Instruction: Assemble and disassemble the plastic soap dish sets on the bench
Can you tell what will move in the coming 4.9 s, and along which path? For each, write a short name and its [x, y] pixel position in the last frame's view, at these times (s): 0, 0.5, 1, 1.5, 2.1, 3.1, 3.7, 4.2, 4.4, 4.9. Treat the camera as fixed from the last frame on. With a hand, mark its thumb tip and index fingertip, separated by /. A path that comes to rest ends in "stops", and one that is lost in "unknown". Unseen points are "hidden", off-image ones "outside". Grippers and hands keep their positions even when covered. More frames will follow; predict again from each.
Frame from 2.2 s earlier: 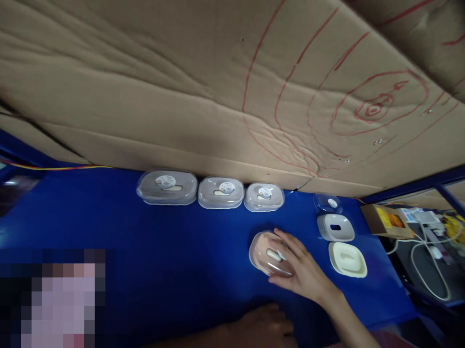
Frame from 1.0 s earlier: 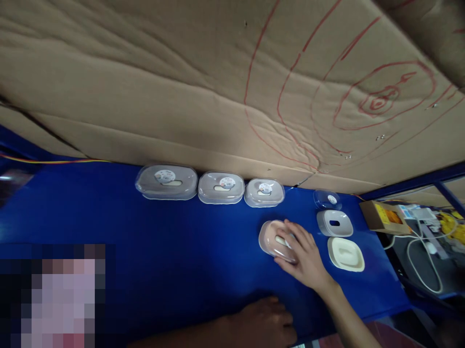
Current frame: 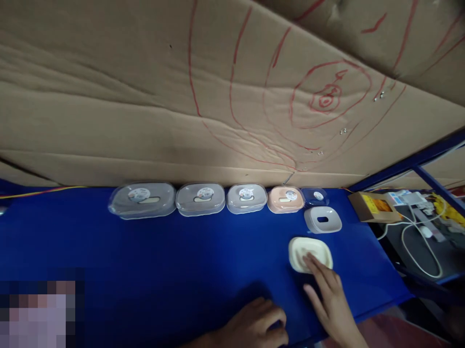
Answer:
clear soap dish lid: [315, 197] [315, 197] [315, 197] [315, 197] [315, 197] [249, 269] [240, 263] [275, 258] [321, 246] [311, 195]
gray slotted soap dish insert: [323, 219] [322, 225] [268, 250] [232, 266] [238, 266] [238, 266] [242, 266] [276, 260] [320, 247] [310, 198]
cream soap dish base: [310, 255] [236, 264] [236, 264] [236, 264] [236, 264] [236, 264] [240, 266] [275, 259] [319, 249] [310, 200]
left hand: outside/[279, 343] [285, 345]/[277, 340] outside/[278, 345] outside/[280, 343] outside/[277, 343] [287, 342]/[283, 334] [292, 345]/[285, 337] [289, 344]/[282, 337] [287, 344]/[279, 336] [245, 262]/[252, 253]
right hand: [308, 287]/[305, 262] [310, 241]/[311, 221] [267, 268]/[257, 240] [232, 293]/[213, 265] [315, 240]/[315, 225] [268, 286]/[248, 269] [251, 290]/[235, 266] [280, 274]/[272, 256] [323, 259]/[320, 241] [313, 207]/[315, 191]

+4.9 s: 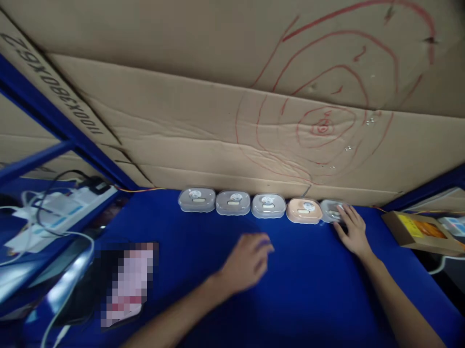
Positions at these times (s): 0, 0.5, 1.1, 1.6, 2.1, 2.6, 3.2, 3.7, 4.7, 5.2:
clear soap dish lid: [197, 198] [195, 214] [253, 281] [226, 237] [198, 204] stops
gray slotted soap dish insert: [197, 201] [196, 218] [256, 286] [255, 285] [253, 289] [244, 287] [246, 268] [238, 254] [229, 244] [202, 244]
cream soap dish base: [198, 201] [196, 221] [258, 292] [260, 294] [256, 298] [259, 317] [272, 340] [269, 312] [240, 332] [226, 343]
left hand: [263, 255]/[270, 249] [197, 226]/[192, 214] [258, 299]/[251, 272] [227, 255]/[226, 234] [257, 323]/[259, 275] [246, 305]/[236, 267] [245, 289]/[247, 269] [259, 265]/[250, 242] [232, 235]/[221, 222] [227, 232]/[219, 219]
right hand: [335, 221]/[337, 205] [326, 224]/[329, 207] [271, 317]/[262, 256] [273, 320]/[262, 259] [266, 318]/[257, 263] [271, 317]/[259, 262] [283, 345]/[261, 279] [266, 315]/[258, 268] [248, 311]/[246, 301] [247, 316]/[234, 294]

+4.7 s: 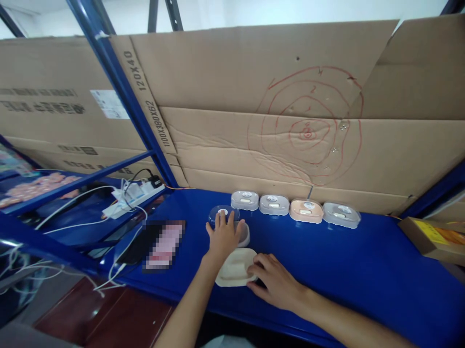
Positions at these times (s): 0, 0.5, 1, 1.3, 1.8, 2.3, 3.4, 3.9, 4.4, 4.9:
gray slotted soap dish insert: [238, 233] [217, 230] [204, 218] [203, 218] [209, 212] stops
cream soap dish base: [237, 268] [226, 260] [201, 235] stops
clear soap dish lid: [245, 198] [245, 198] [245, 198] [241, 201] [258, 237] [256, 235] [238, 201] [244, 200] stops
gray slotted soap dish insert: [245, 201] [245, 201] [245, 201] [240, 204] [258, 240] [256, 238] [267, 244] [266, 250] [275, 236] [240, 217]
cream soap dish base: [245, 202] [245, 202] [245, 202] [240, 206] [258, 242] [255, 240] [267, 245] [267, 252] [254, 250] [240, 253]
left hand: [241, 222]/[233, 213] [237, 221]/[232, 211] [226, 215]/[226, 207] [226, 215]/[227, 206] [227, 229]/[221, 213] [237, 231]/[235, 213] [256, 270]/[265, 237] [255, 264]/[262, 224] [239, 263]/[253, 237] [249, 291]/[251, 267]
right hand: [248, 285]/[247, 277] [247, 288]/[237, 266] [233, 219]/[226, 212] [236, 218]/[233, 204] [258, 252]/[254, 239] [255, 250]/[252, 237] [239, 208]/[236, 200] [264, 264]/[261, 239] [271, 250]/[271, 231] [237, 230]/[237, 214]

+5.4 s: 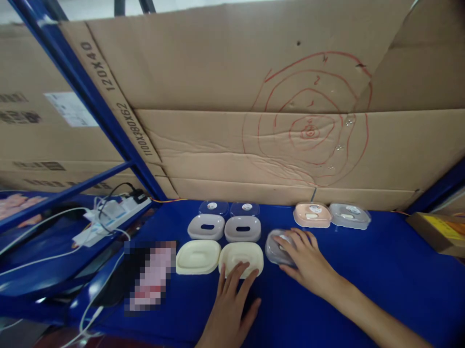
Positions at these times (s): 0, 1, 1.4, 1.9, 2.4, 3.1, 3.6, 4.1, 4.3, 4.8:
clear soap dish lid: [280, 245] [271, 213] stops
gray slotted soap dish insert: [280, 248] [284, 297] [287, 326] [304, 257] [279, 234] stops
cream soap dish base: [280, 250] [285, 299] [288, 328] [296, 323] [306, 301] [286, 266] stops
clear soap dish lid: [312, 213] [312, 213] [312, 213] [312, 213] [307, 213] [342, 342] [329, 242] [306, 216] stops
pink slotted soap dish insert: [312, 216] [312, 216] [312, 216] [312, 216] [306, 216] outside outside [314, 335] [312, 337] [338, 296]
cream soap dish base: [312, 217] [312, 217] [312, 217] [312, 217] [307, 218] outside outside [313, 334] [316, 338] [318, 345]
right hand: [285, 264]/[274, 240] [268, 230]/[265, 216] outside/[278, 321] [308, 272]/[299, 252] [303, 219]/[297, 206] outside/[342, 315] [331, 254]/[326, 238] [315, 254]/[306, 231] outside/[303, 315] [342, 320]/[330, 284]

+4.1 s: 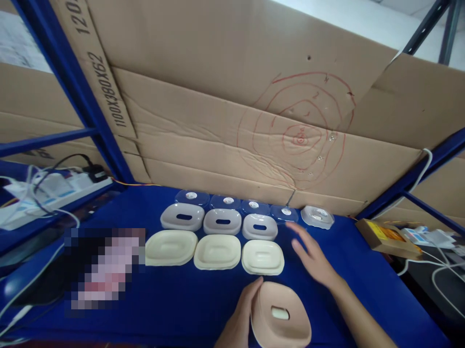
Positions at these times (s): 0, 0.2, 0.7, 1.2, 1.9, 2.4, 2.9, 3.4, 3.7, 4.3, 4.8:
pink slotted soap dish insert: [280, 314] [279, 316] [303, 281] [292, 234] stops
cream soap dish base: [280, 313] [282, 316] [283, 322] [286, 328] [310, 289] [304, 261] stops
clear soap dish lid: [318, 216] [318, 216] [318, 216] [318, 216] [318, 216] [318, 216] [322, 218] [310, 257] [293, 315] [329, 228] [312, 216]
gray slotted soap dish insert: [318, 218] [318, 218] [318, 218] [318, 218] [318, 218] [318, 218] [321, 221] [308, 261] [289, 318] [266, 319] [265, 318]
cream soap dish base: [317, 218] [317, 218] [317, 218] [317, 218] [317, 218] [317, 218] [320, 222] [307, 262] [287, 318] [266, 317] [264, 316]
left hand: outside/[260, 279] outside/[261, 281] outside/[265, 283] outside/[275, 296] [268, 342]/[275, 290] [251, 331]/[264, 314] [256, 329]/[263, 317] outside/[275, 304] outside/[268, 276] outside/[252, 278] outside/[248, 277]
right hand: [289, 246]/[283, 225] outside/[273, 298] [304, 300]/[298, 271] [294, 246]/[286, 233] [307, 310]/[300, 278] [310, 262]/[301, 244] [325, 230]/[330, 219] unknown

